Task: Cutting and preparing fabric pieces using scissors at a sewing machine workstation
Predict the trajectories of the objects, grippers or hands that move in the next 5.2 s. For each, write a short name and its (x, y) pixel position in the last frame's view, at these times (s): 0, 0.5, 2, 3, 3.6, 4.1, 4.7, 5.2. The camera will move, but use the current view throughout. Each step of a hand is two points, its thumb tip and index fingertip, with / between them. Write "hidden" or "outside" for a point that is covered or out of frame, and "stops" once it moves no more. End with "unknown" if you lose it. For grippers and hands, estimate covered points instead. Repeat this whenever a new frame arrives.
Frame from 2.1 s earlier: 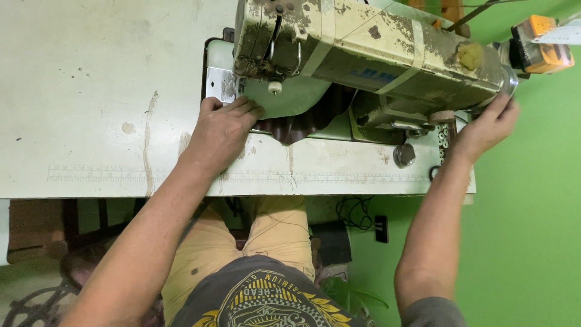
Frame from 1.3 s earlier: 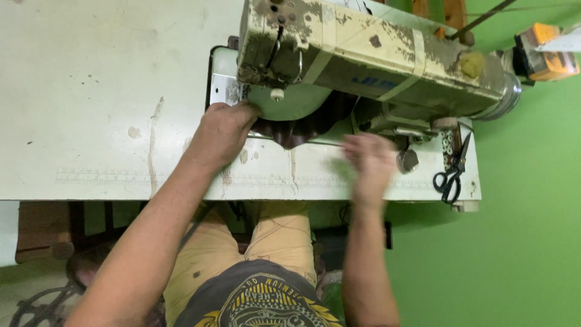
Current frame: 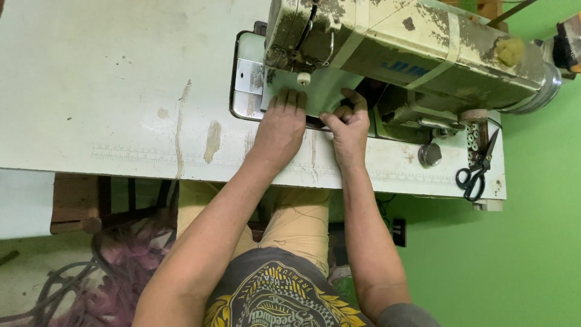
brown leatherette cover with pale backing: (318, 94) (318, 91) (329, 87) (328, 88) (329, 85) (339, 79) (335, 81) (263, 7)
sewing machine reverse lever: (436, 124) (436, 124) (436, 124) (437, 120) (437, 121) (422, 130) (436, 121) (436, 121)
left hand: (295, 114)/(304, 97) (305, 125)/(301, 99) (299, 118)/(302, 102) (300, 113)/(303, 97) (301, 114)/(298, 121) (310, 88)/(308, 103) (308, 104)/(303, 113) (234, 71)/(238, 45)
right hand: (323, 116)/(344, 92) (310, 131)/(316, 115) (465, 128)/(466, 122) (421, 137)/(435, 120) (420, 137)/(435, 119) (404, 143)/(408, 132) (364, 120)/(369, 106) (277, 44)/(282, 47)

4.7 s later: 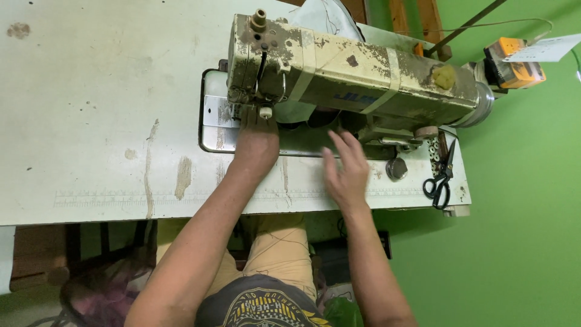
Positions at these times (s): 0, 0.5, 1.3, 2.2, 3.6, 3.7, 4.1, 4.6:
brown leatherette cover with pale backing: (298, 111) (223, 51) (132, 41) (124, 39) (106, 71) (102, 72) (93, 82) (88, 96)
left hand: (275, 134)/(272, 143) (196, 113)/(197, 89) (216, 118)/(200, 89) (194, 123)/(227, 104) (173, 169)/(206, 133) (167, 179)/(199, 144) (159, 185)/(194, 150) (159, 207)/(190, 171)
right hand: (326, 146)/(329, 133) (239, 83)/(245, 84) (501, 122)/(491, 127) (478, 120)/(462, 117) (493, 100)/(482, 112) (486, 84)/(480, 93) (495, 87)/(486, 103) (492, 99)/(481, 112)

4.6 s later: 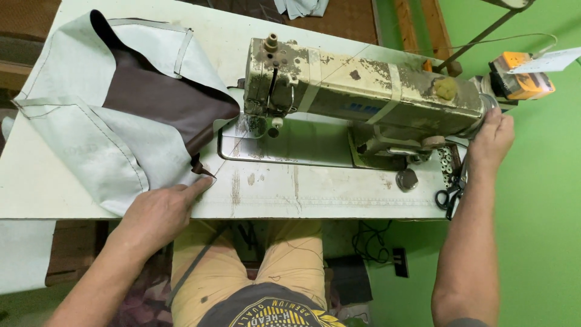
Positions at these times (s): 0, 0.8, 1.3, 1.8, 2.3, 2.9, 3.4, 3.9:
brown leatherette cover with pale backing: (125, 109) (112, 114) (110, 119) (113, 119) (113, 123) (143, 223) (46, 293) hidden
black tailor scissors: (452, 192) (455, 184) (454, 219) (257, 219) (288, 191) (296, 187) (296, 187) hidden
left hand: (179, 208)/(207, 177) (198, 191)/(203, 179) (201, 178)/(200, 178) (204, 185)/(200, 191) (202, 197)/(195, 198) (169, 294)/(181, 293) outside/(58, 319) (69, 288)/(59, 289)
right hand: (498, 111)/(488, 123) (439, 197)/(452, 203) (428, 238)/(436, 212) (267, 239)/(262, 219) (292, 221)/(300, 198) (181, 273)/(163, 235) (108, 256)/(108, 254) (89, 31)/outside

